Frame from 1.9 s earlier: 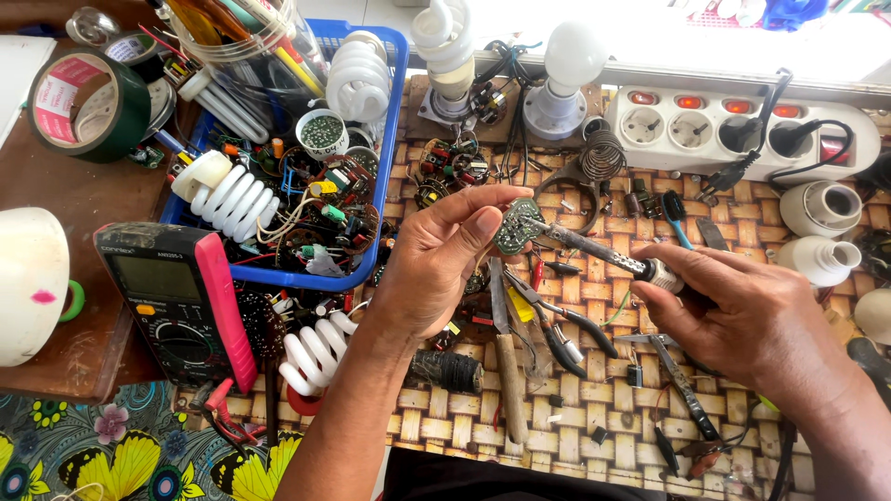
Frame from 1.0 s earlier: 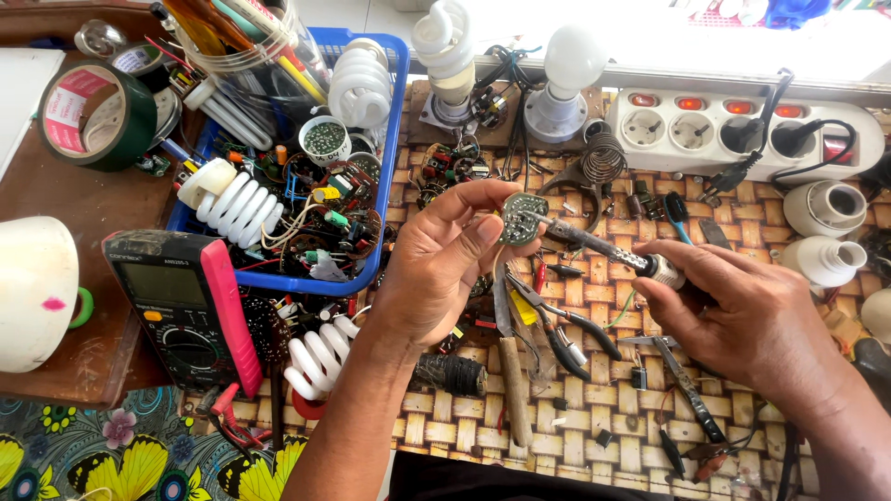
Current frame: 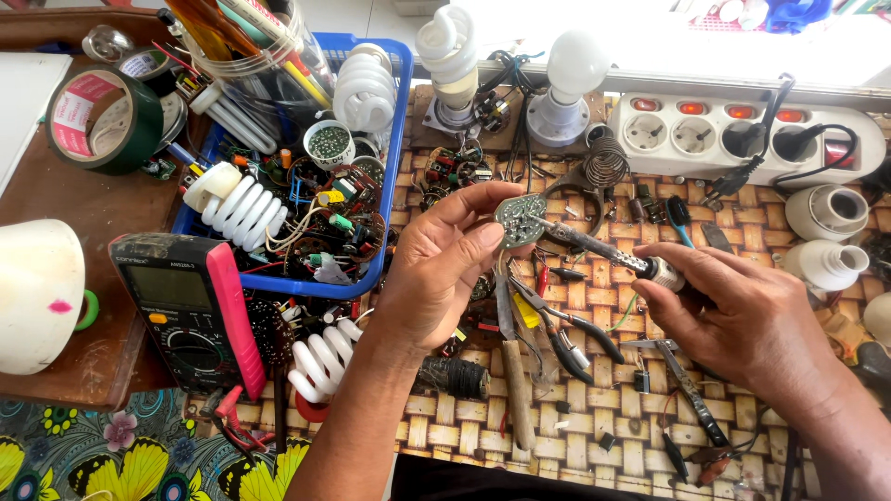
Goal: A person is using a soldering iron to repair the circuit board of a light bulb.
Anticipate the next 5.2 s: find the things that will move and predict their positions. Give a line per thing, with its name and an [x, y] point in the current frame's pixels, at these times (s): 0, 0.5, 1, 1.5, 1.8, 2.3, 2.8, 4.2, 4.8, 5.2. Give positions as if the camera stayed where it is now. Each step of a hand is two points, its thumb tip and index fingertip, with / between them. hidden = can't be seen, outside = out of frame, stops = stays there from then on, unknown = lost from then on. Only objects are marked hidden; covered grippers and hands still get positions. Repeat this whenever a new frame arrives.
small round green circuit board: [521, 220] [518, 226] [518, 229] [513, 216] [508, 210] [513, 210] [598, 277] [608, 295] [539, 245] [502, 226]
soldering iron: [642, 266] [642, 273] [643, 276] [650, 266] [650, 266] [649, 266] [668, 258] [671, 248] [652, 246] [650, 259]
left hand: [499, 228]/[517, 192] [497, 226]/[509, 196] [495, 230]/[506, 200] [489, 221]/[497, 174] [483, 218]/[497, 180] [489, 227]/[495, 183] [576, 292]/[590, 253] [579, 290]/[609, 272] [522, 235]/[551, 220] [482, 201]/[516, 197]
right hand: [641, 289]/[645, 251] [636, 294]/[643, 260] [637, 294]/[646, 258] [646, 287]/[652, 248] [645, 283]/[650, 247] [645, 284]/[652, 247] [628, 288]/[634, 266] [630, 286]/[630, 272] [668, 265]/[630, 248] [643, 268]/[658, 237]

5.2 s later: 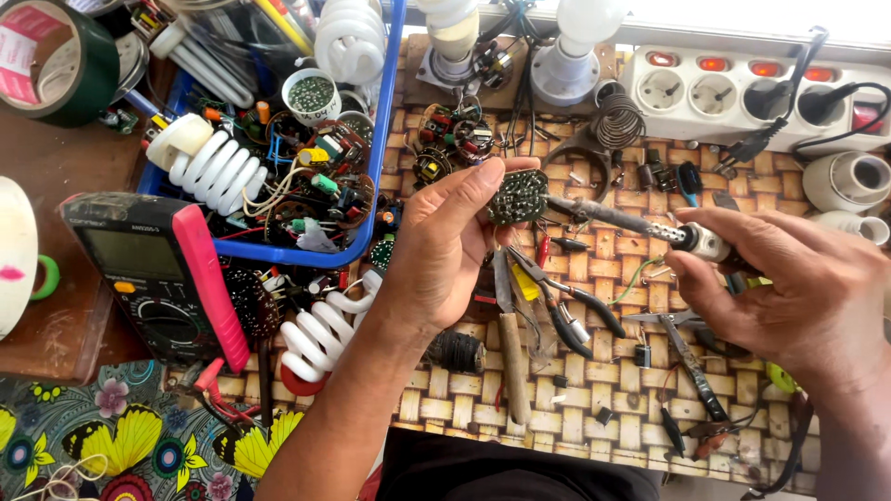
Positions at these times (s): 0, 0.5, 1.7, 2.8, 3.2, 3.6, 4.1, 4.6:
small round green circuit board: [518, 198] [515, 204] [535, 212] [530, 205] [532, 204] [533, 207] [543, 215] [543, 212]
left hand: [497, 169]/[534, 165] [497, 171]/[532, 174] [513, 192]/[541, 185] [504, 187]/[535, 172] [507, 189]/[536, 171] [512, 191]/[539, 173] [520, 207]/[544, 183] [519, 205]/[541, 179]
right hand: [670, 246]/[689, 213] [651, 255]/[670, 225] [661, 259]/[680, 225] [667, 262]/[685, 226] [685, 257]/[698, 221] [667, 262]/[683, 231] [675, 272]/[684, 234] [675, 274]/[688, 229]

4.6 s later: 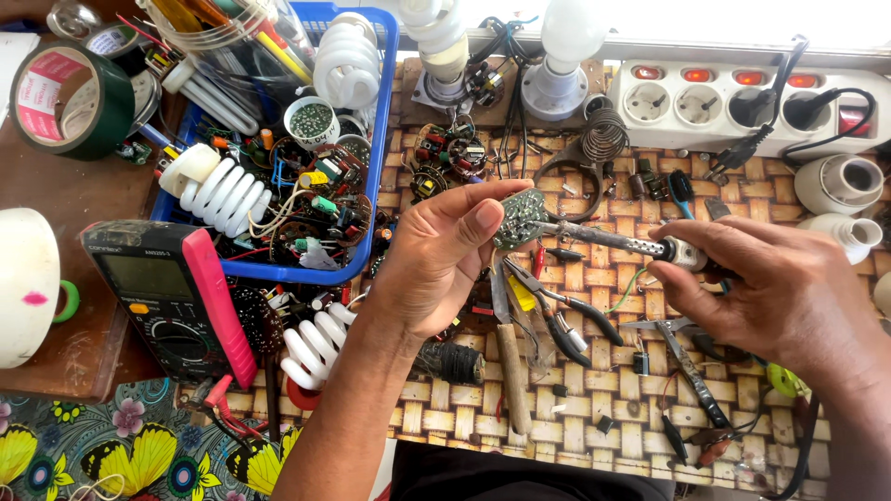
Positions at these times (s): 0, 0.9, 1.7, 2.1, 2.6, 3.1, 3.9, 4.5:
soldering iron: [659, 249] [657, 247] [651, 250] [647, 246] [641, 248] [639, 250] [648, 252] [639, 260]
left hand: [495, 212]/[518, 187] [499, 217]/[519, 190] [494, 209]/[511, 185] [492, 212]/[507, 183] [495, 213]/[497, 176] [492, 214]/[500, 175] [482, 196]/[507, 178] [494, 200]/[524, 199]
right hand: [656, 274]/[667, 230] [651, 271]/[666, 226] [643, 267]/[655, 230] [638, 268]/[655, 228] [633, 269]/[645, 233] [631, 268]/[642, 234] [639, 272]/[649, 237] [637, 279]/[645, 243]

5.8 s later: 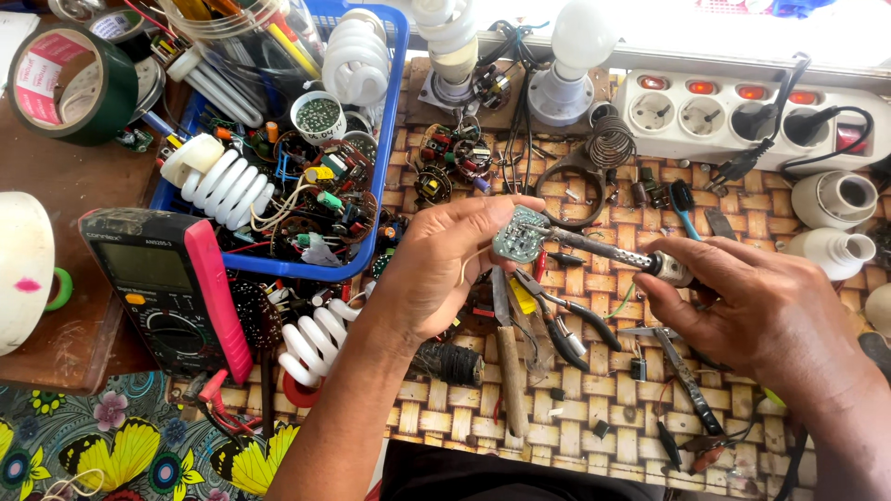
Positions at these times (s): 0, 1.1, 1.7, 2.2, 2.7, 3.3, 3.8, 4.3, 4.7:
small round green circuit board: [521, 235] [527, 221] [530, 215] [520, 209] [527, 214] [531, 210] [603, 255] [622, 263] [616, 252]
soldering iron: [647, 262] [655, 256] [651, 255] [649, 241] [644, 240] [640, 240] stops
left hand: [499, 197]/[537, 206] [513, 214]/[532, 186] [515, 209]/[528, 184] [519, 210]/[522, 183] [546, 227]/[539, 191] [547, 226]/[537, 194] [609, 291]/[603, 248] [616, 298]/[610, 262] [603, 286]/[606, 252]
right hand: [639, 277]/[652, 242] [647, 278]/[662, 240] [647, 275]/[661, 240] [646, 267]/[665, 225] [639, 254]/[668, 237] [635, 254]/[660, 237] [617, 280]/[602, 226] [639, 293]/[619, 233] [631, 294]/[622, 233]

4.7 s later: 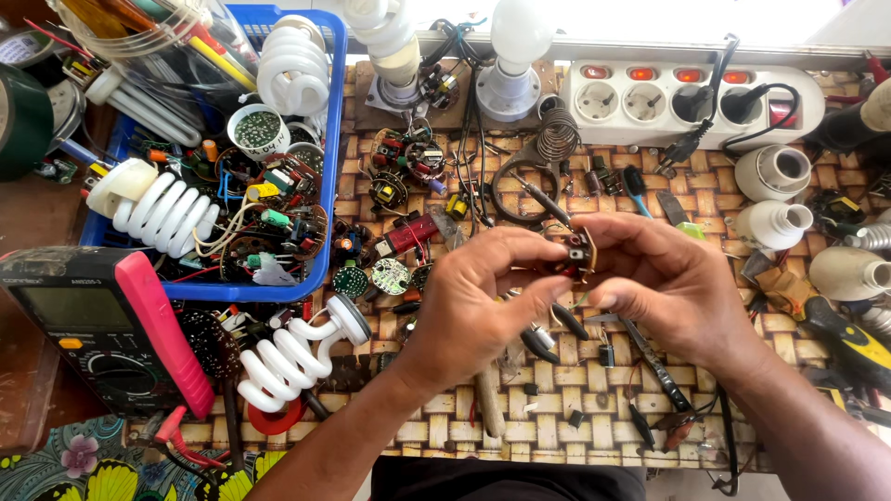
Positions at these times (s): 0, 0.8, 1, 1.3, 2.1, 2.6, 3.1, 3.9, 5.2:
small round green circuit board: [575, 252] [564, 264] [536, 236] [495, 209] [458, 199] [463, 219] [464, 223] [465, 234] [466, 232]
soldering iron: [592, 238] [592, 238] [592, 238] [587, 242] [605, 229] [589, 252] [587, 254] [588, 266] [591, 261]
left hand: [565, 288]/[564, 254] [539, 262]/[543, 244] [508, 240]/[519, 228] [462, 210]/[470, 193] [431, 192]/[437, 170] [443, 193]/[469, 187] [438, 195]/[469, 193] [452, 210]/[471, 199] [450, 215]/[466, 198]
right hand: [593, 292]/[581, 231] [572, 316]/[595, 238] [595, 247]/[620, 222] [588, 268]/[610, 240] [606, 257]/[633, 209] [590, 266]/[608, 232] [589, 268]/[597, 236] [597, 291]/[593, 244] [598, 278]/[595, 240]

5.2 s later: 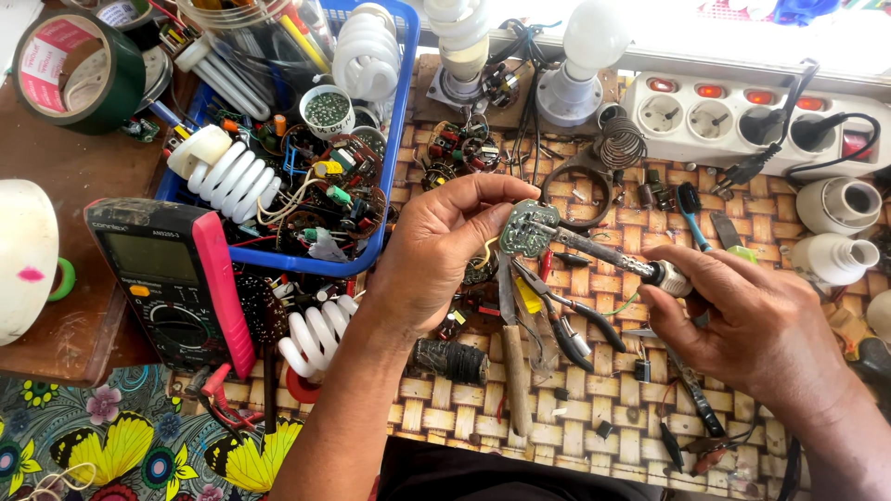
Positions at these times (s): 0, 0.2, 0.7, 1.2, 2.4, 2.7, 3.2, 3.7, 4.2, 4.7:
left hand: [513, 210]/[531, 195] [512, 207]/[530, 192] [514, 213]/[529, 198] [515, 211]/[528, 191] [512, 212]/[521, 184] [509, 208]/[520, 186] [510, 205]/[522, 183] [509, 206]/[523, 184] [511, 211]/[516, 177] [510, 211]/[512, 190]
right hand: [650, 290]/[652, 252] [650, 291]/[652, 253] [649, 284]/[653, 247] [648, 279]/[663, 241] [640, 287]/[648, 245] [639, 284]/[645, 242] [636, 279]/[642, 241] [645, 275]/[666, 234] [640, 280]/[659, 244] [638, 291]/[648, 248]

